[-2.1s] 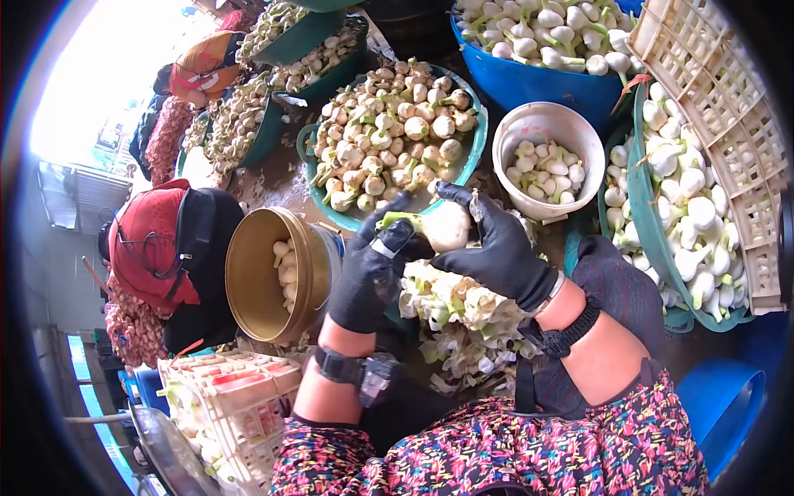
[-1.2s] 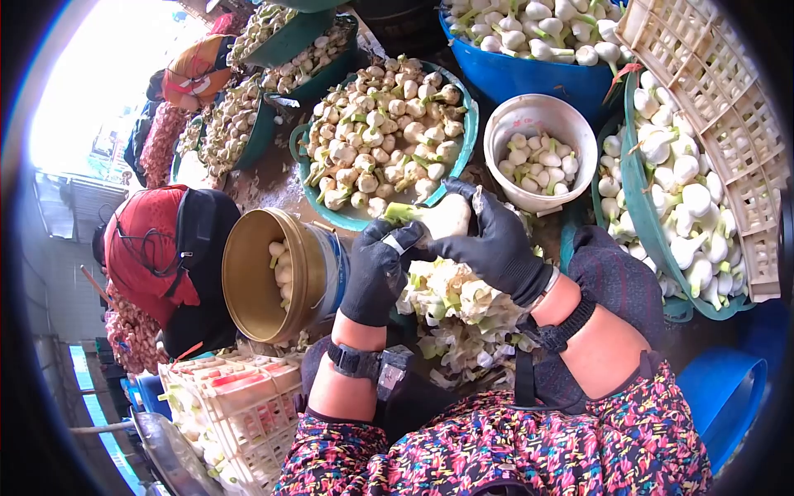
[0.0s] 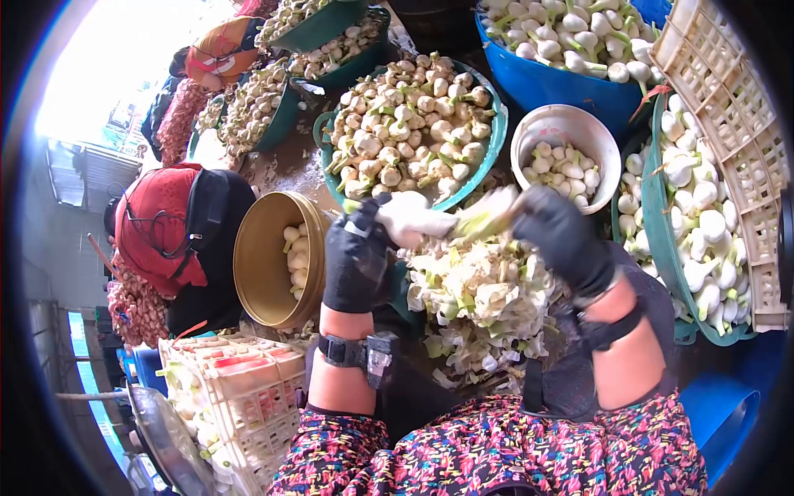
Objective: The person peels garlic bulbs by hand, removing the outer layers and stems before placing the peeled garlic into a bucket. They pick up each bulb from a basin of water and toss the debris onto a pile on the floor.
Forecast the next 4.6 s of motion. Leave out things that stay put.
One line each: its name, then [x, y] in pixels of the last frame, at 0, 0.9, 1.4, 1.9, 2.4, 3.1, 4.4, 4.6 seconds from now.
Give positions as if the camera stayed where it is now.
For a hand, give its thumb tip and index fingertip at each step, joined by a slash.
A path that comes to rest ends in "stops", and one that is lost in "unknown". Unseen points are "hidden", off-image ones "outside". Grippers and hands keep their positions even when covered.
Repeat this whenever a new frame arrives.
garlic bulb with green stem: [404, 218] [443, 207] [425, 206] hidden hidden hidden hidden hidden
left hand: [378, 210]/[393, 199] [403, 210]/[419, 205] [414, 219]/[407, 206] [418, 197]/[414, 190] [432, 192]/[439, 191] [450, 193]/[459, 187] [451, 220]/[454, 213] [449, 221]/[453, 213]
right hand: [515, 218]/[510, 219] [482, 247]/[477, 225] [488, 234]/[482, 236] [478, 283]/[474, 276] [492, 252]/[490, 231] [493, 243]/[497, 221] [485, 215]/[467, 218] [494, 208]/[471, 218]

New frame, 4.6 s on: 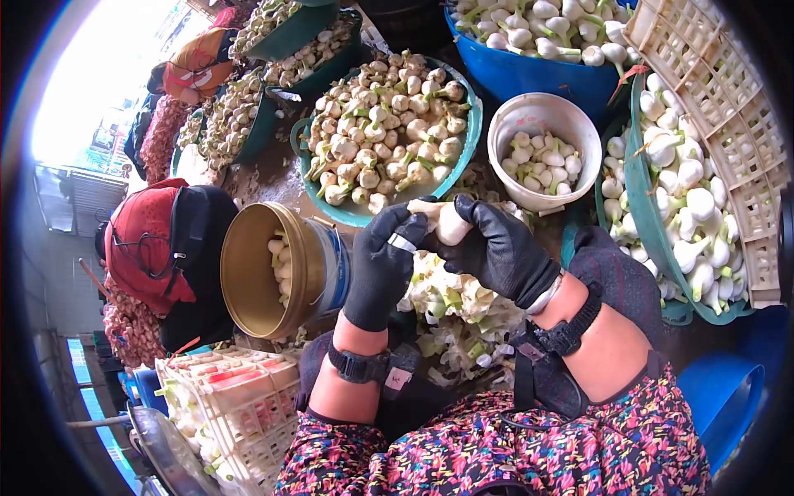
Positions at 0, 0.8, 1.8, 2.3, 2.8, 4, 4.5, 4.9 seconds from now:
small garlic bulb: [449, 222] [464, 222] [446, 229] [443, 233] [460, 231] [423, 234] [438, 244] [404, 209]
left hand: [420, 221]/[425, 212] [437, 241]/[434, 209] [404, 246]/[405, 207] [434, 241]/[432, 223] [440, 256]/[444, 249] [397, 227]/[405, 213] [424, 240]/[432, 230] [396, 228]/[393, 203]
right hand: [466, 203]/[444, 215] [475, 204]/[458, 215] [439, 255]/[439, 205] [450, 247]/[440, 204] [456, 243]/[463, 202] [455, 260]/[447, 223] [460, 254]/[460, 238] [446, 265]/[457, 253]

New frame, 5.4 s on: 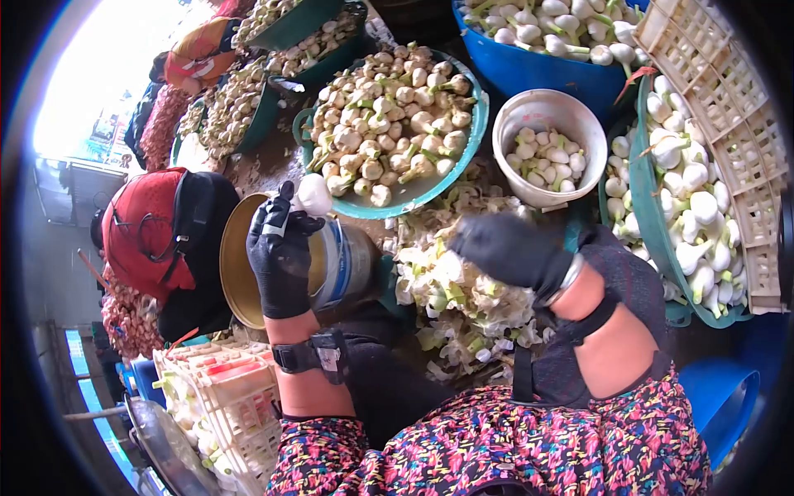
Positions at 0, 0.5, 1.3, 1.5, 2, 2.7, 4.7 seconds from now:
garlic bulb with long green stem: hidden hidden [462, 193] [456, 215] [454, 213] [455, 231] [465, 130]
left hand: [286, 209]/[290, 188] [433, 168]/[443, 148] [433, 211]/[437, 191] [426, 216]/[430, 196] [418, 207]/[425, 197] [420, 228]/[426, 204] [390, 142]/[401, 119]
right hand: [452, 250]/[464, 242] [482, 255]/[467, 234] [465, 217]/[464, 170] [449, 236]/[450, 198] [449, 221]/[448, 194] [462, 206]/[443, 214] [465, 299]/[456, 291]

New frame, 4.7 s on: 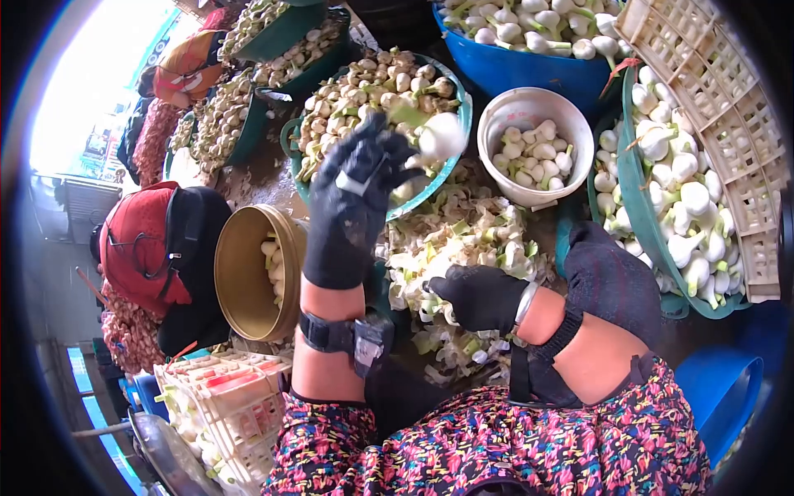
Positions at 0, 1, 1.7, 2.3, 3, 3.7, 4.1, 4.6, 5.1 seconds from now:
large garlic bulb with green stem: hidden [443, 201] [426, 212] [434, 282] [448, 258] [443, 259] [398, 217] [428, 230] [430, 227]
left hand: [364, 154]/[376, 130] [414, 174]/[425, 163] [407, 224]/[410, 207] [402, 230]/[408, 212] [401, 257]/[408, 235] [400, 257]/[404, 233] [359, 230]/[362, 212] [400, 242]/[400, 218] [394, 236]/[395, 215]
right hand: [452, 304]/[444, 296] [447, 227]/[468, 154] [434, 239]/[444, 181] [432, 260]/[411, 250] [440, 220]/[419, 244] [435, 235]/[423, 227] [457, 295]/[448, 280] [439, 247]/[437, 228] [441, 236]/[442, 219]

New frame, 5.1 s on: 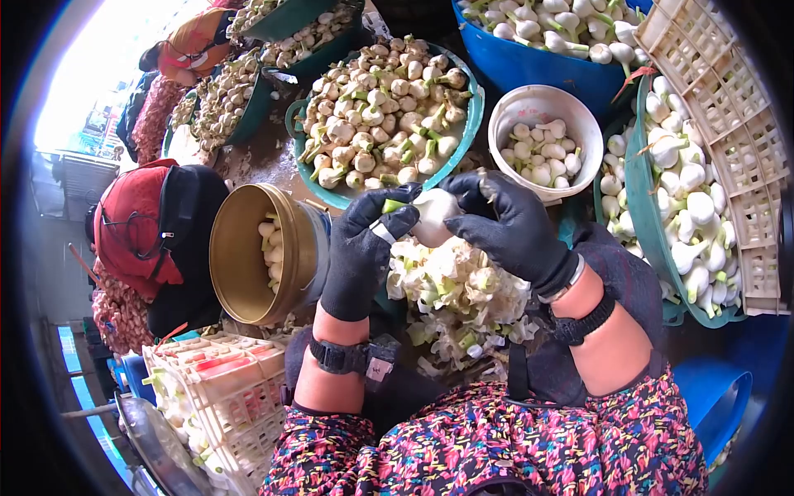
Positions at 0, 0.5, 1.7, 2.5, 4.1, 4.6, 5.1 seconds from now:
large garlic bulb with green stem: [433, 217] [433, 227] [262, 275] stops
garlic bulb with green stem: hidden hidden hidden [437, 218] [442, 240] [395, 227] [301, 199]
left hand: [409, 219]/[411, 198] [418, 221]/[417, 201] [401, 187]/[400, 178] [390, 222]/[412, 215] [410, 229]/[414, 185] [364, 214]/[369, 206] [266, 215]/[265, 198]
right hand: [458, 223]/[460, 205] [460, 234]/[467, 227] [476, 227]/[485, 211] [439, 236]/[434, 181] [441, 228]/[419, 207] [429, 282]/[426, 261] [440, 229]/[450, 224]

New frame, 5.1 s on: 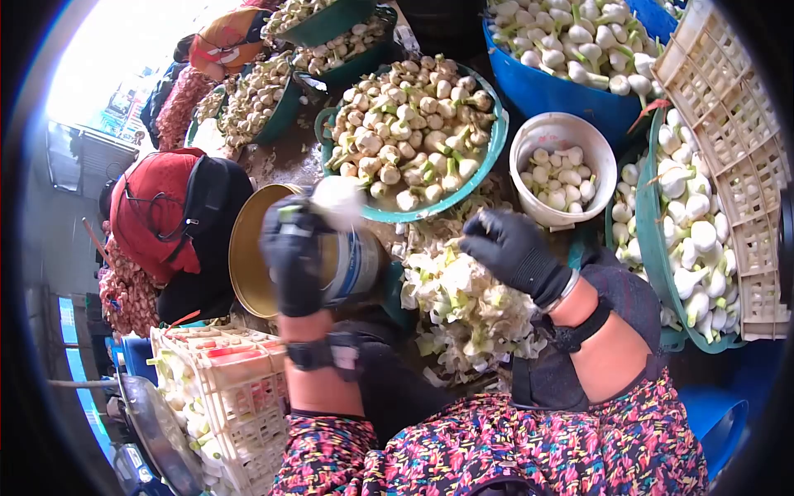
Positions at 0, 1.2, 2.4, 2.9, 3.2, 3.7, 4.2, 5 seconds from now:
garlic bulb with green stem: hidden hidden [468, 210] [473, 211] [466, 220] [473, 240] [439, 224] [422, 202]
left hand: [303, 213]/[303, 197] [409, 217]/[415, 201] [443, 205]/[449, 190] [439, 229]/[436, 205] [439, 225]/[445, 206] [447, 248]/[447, 209] [422, 221]/[433, 200] [414, 208]/[419, 193]
right hand: [464, 242]/[472, 238] [506, 192]/[505, 190] [461, 236]/[466, 185] [470, 226]/[469, 187] [470, 212]/[464, 196] [486, 211]/[465, 225] [479, 246]/[482, 226] [503, 203]/[504, 206]

